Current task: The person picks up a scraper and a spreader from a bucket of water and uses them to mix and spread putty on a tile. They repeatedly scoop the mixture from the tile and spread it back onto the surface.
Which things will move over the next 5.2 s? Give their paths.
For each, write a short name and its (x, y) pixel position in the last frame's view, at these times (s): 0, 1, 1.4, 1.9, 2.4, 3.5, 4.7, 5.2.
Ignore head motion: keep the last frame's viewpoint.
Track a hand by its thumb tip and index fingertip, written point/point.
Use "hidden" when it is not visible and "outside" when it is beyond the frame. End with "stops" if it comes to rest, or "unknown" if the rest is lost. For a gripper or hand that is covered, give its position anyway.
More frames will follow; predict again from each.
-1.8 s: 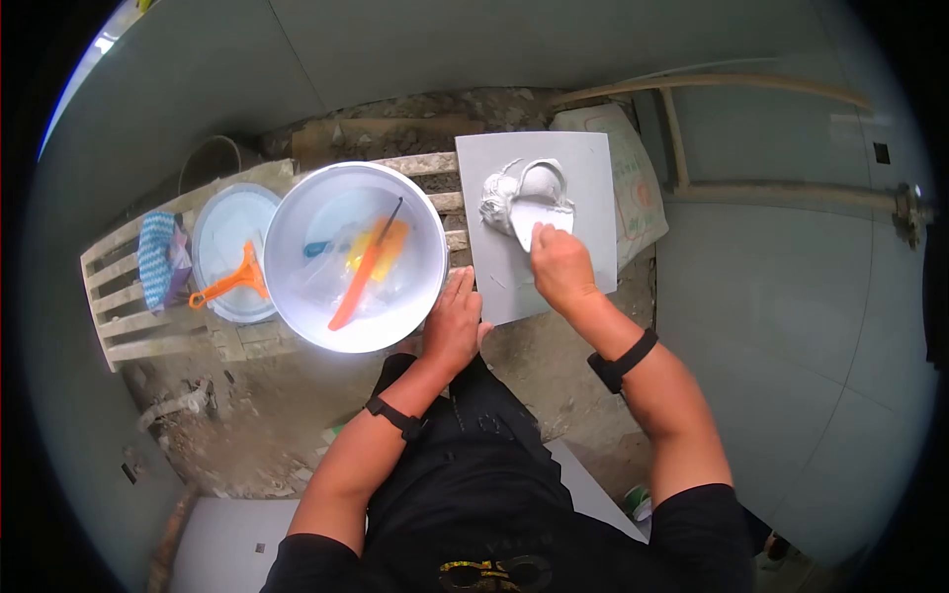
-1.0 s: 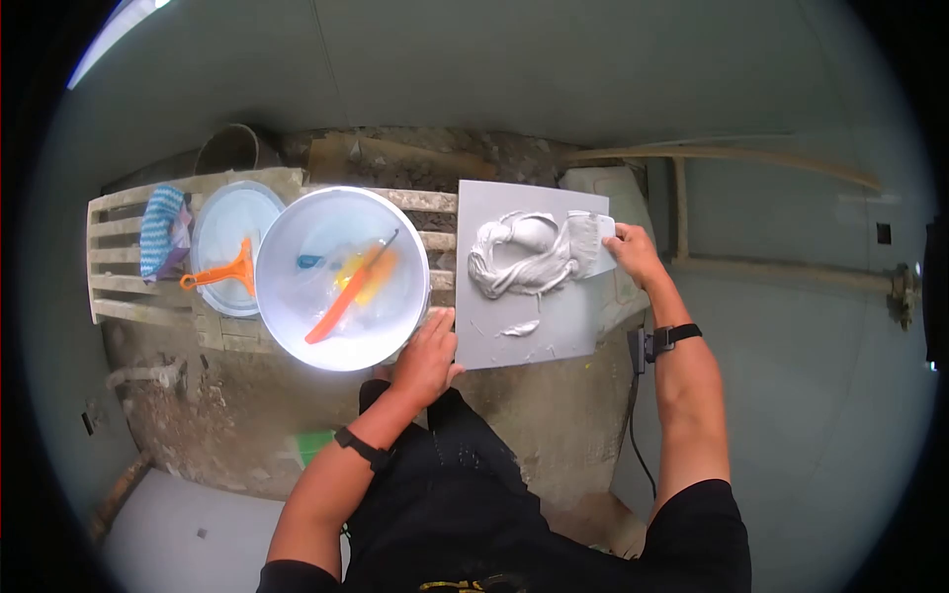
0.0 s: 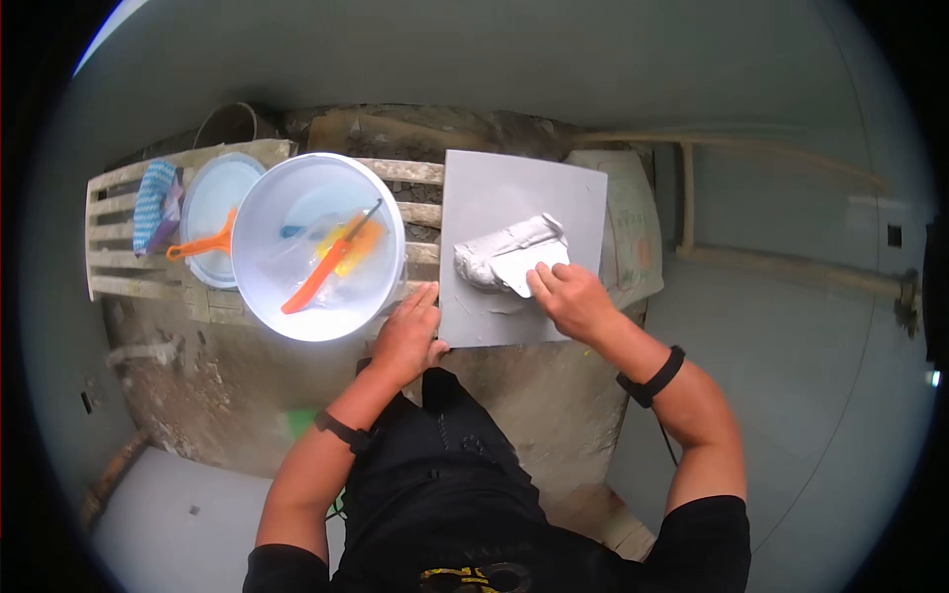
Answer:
white plastic spreader: (528, 267) (546, 234) (519, 260) (561, 323) (534, 260) (508, 324) (513, 238) (540, 278)
lump of grey-white putty: (498, 249) (499, 250) (502, 244) (511, 242) (504, 234) (508, 239) (515, 216) (519, 225)
right hand: (553, 292)/(540, 274) (560, 258)/(557, 235) (547, 284)/(541, 280) (575, 328)/(571, 323) (544, 258)/(539, 251) (520, 336)/(514, 332) (520, 261)/(519, 260) (551, 282)/(547, 278)

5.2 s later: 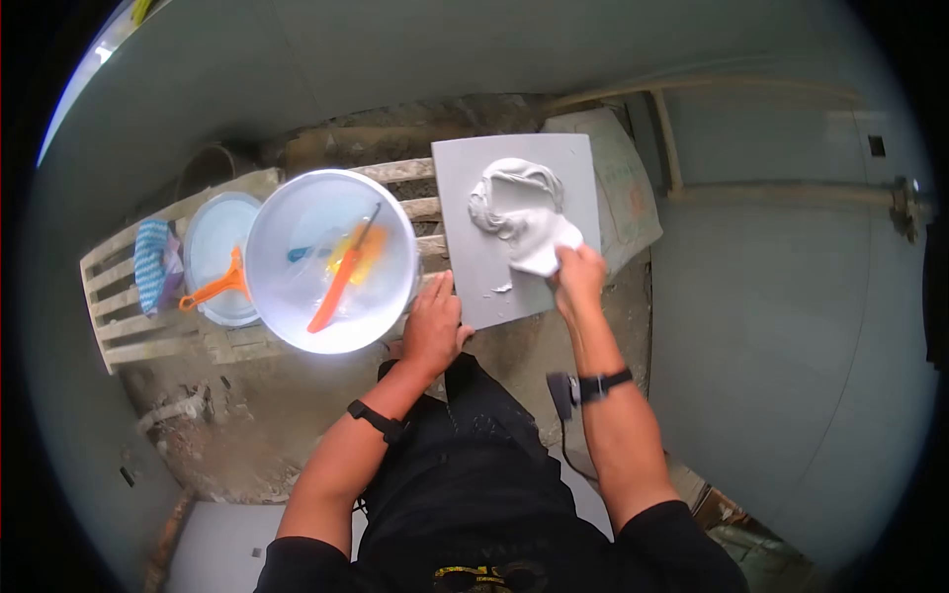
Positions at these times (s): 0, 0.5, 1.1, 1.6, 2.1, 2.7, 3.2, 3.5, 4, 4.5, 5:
white plastic spreader: (546, 246) (521, 218) (516, 219) (553, 218) (561, 242) (574, 240) (587, 231) (572, 222) (606, 219) (625, 247) (611, 274)
orange scraper: (224, 283) (224, 283) (224, 283) (224, 283) (221, 301) (544, 292) (566, 261) (550, 244) (534, 226) (539, 258) (545, 262)
left hand: (466, 332)/(454, 310) (464, 330)/(453, 306) (467, 332)/(454, 304) (320, 376)/(324, 377) (214, 330)/(209, 321) (546, 320)/(525, 315) (570, 283)/(551, 283) (557, 265)/(534, 269) (538, 250)/(517, 250) (517, 276)/(515, 264) (521, 277)/(522, 261)
right hand: (557, 248)/(553, 245) (523, 245)/(517, 237) (557, 244)/(543, 236) (580, 227)/(574, 218) (583, 238)/(576, 233) (591, 252)/(589, 250) (592, 247)/(591, 247) (581, 239)/(578, 235) (618, 220)/(614, 215) (658, 261)/(648, 248) (635, 294)/(638, 285)

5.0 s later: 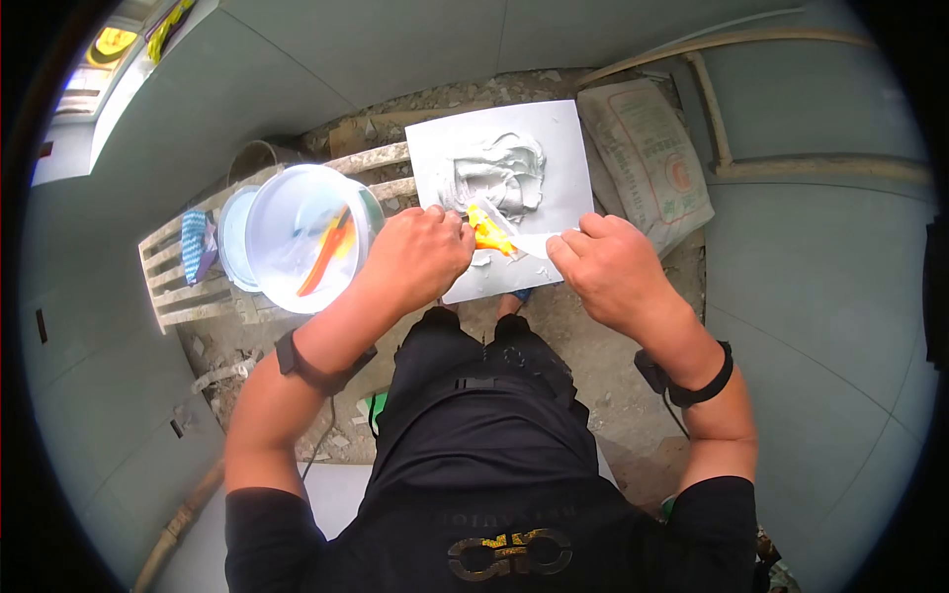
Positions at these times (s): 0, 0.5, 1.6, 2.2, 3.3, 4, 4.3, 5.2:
white plastic spreader: (537, 245) (535, 231) (524, 227) (486, 205) (489, 198) (551, 169) (487, 176) (498, 180)
orange scraper: (488, 234) (484, 240) (448, 275) (435, 282) stops
lump of grey-white putty: (498, 175) (498, 175) (490, 175) (477, 167) (475, 169) (491, 170) (463, 173) (459, 177)
left hand: (450, 249)/(453, 232) (445, 257)/(451, 237) (439, 288)/(437, 302) (433, 295)/(426, 301) stops
right hand: (569, 268)/(572, 259) (560, 262)/(556, 249) (539, 232)/(536, 230) (493, 228)/(491, 224) (509, 225)/(505, 219) (557, 161)/(554, 158) (505, 172)/(502, 166) (523, 197)/(522, 195)

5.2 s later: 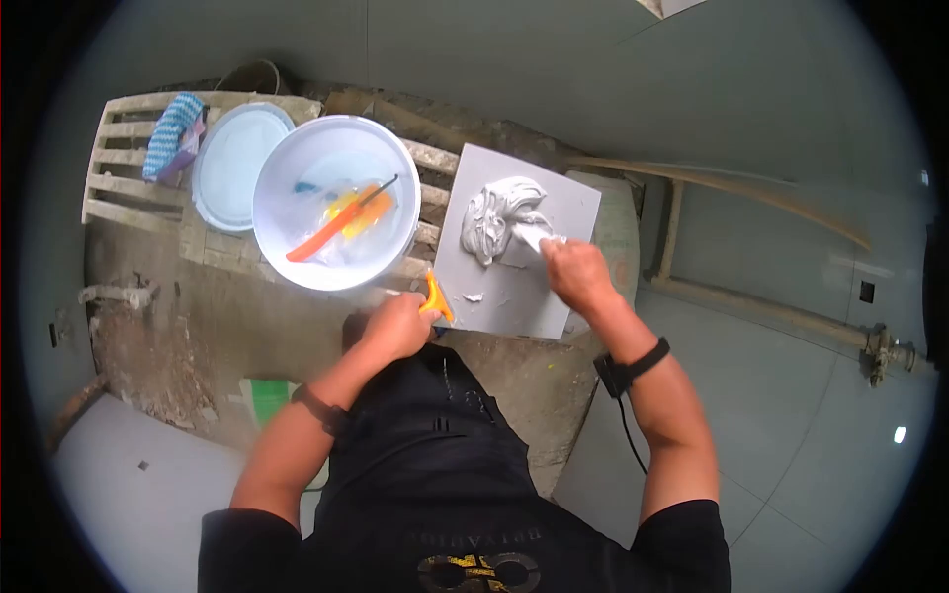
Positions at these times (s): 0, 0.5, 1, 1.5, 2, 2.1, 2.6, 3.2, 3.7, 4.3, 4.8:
white plastic spreader: (534, 236) (532, 290) (541, 271) (531, 276) (544, 248) (536, 231) (533, 290) (539, 269) (533, 261) (530, 328) (556, 222)
right hand: (550, 260)/(548, 256) (538, 308)/(538, 302) (542, 293)/(541, 287) (550, 292)/(548, 287) (557, 249)/(552, 248) (549, 248)/(546, 248) (530, 314)/(531, 303) (551, 274)/(547, 272) (526, 287)/(526, 273) (543, 336)/(539, 341) (550, 251)/(547, 250)

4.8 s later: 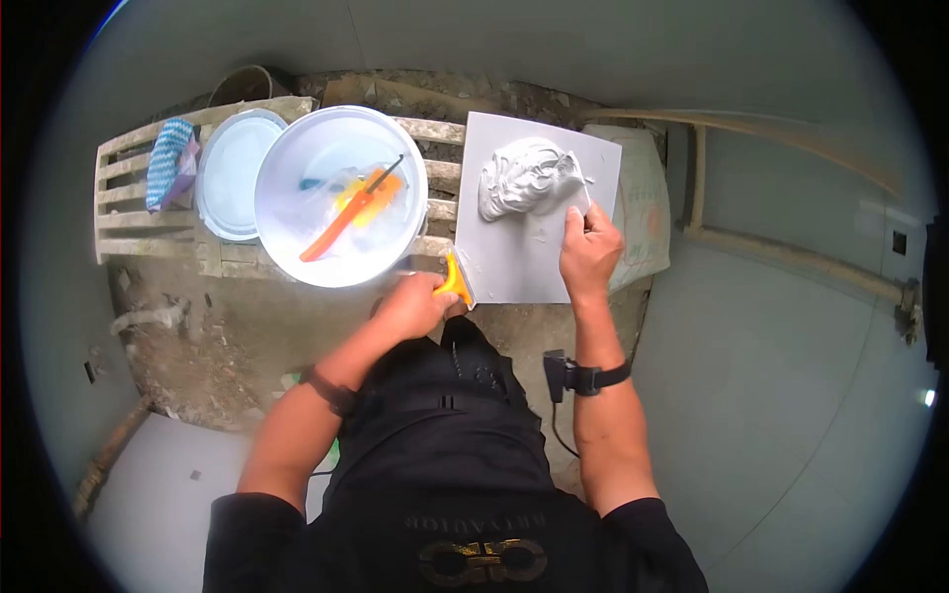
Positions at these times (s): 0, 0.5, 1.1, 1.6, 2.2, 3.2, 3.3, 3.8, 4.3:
white plastic spreader: (575, 184) (551, 247) (519, 208) (543, 219) (562, 216) (548, 244) (552, 219) (549, 136) (550, 207)
lump of grey-white putty: (522, 176) (517, 181) (521, 174) (521, 172) (521, 179) (515, 183) (519, 183) (523, 186) (509, 197)
right hand: (573, 215)/(570, 214) (567, 254)/(566, 252) (530, 215)/(527, 212) (532, 243)/(533, 232) (588, 219)/(576, 209) (552, 268)/(544, 251) (587, 237)/(581, 235) (559, 128)/(563, 125) (563, 233)/(547, 214)

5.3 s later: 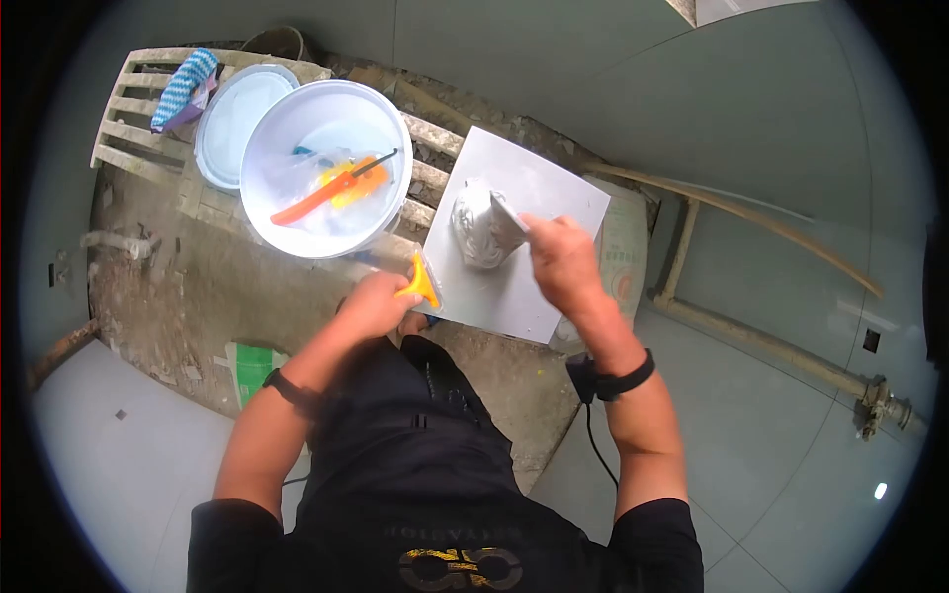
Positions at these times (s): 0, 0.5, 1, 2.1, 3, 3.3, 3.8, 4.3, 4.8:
white plastic spreader: (509, 225) (506, 218) (531, 310) (505, 238) (502, 172) (476, 254) (530, 254) (541, 246) (505, 264)
lump of grey-white putty: (482, 225) (479, 229) (488, 232) (482, 226) (486, 221) (469, 257) (494, 250) (503, 242) (488, 248)
right hand: (535, 240)/(526, 222) (522, 237)/(520, 233) (544, 317)/(540, 319) (534, 268)/(535, 271) (511, 154)/(520, 150) (506, 242)/(493, 240) (569, 275)/(563, 263) (549, 245)/(554, 256) (527, 300)/(528, 297)

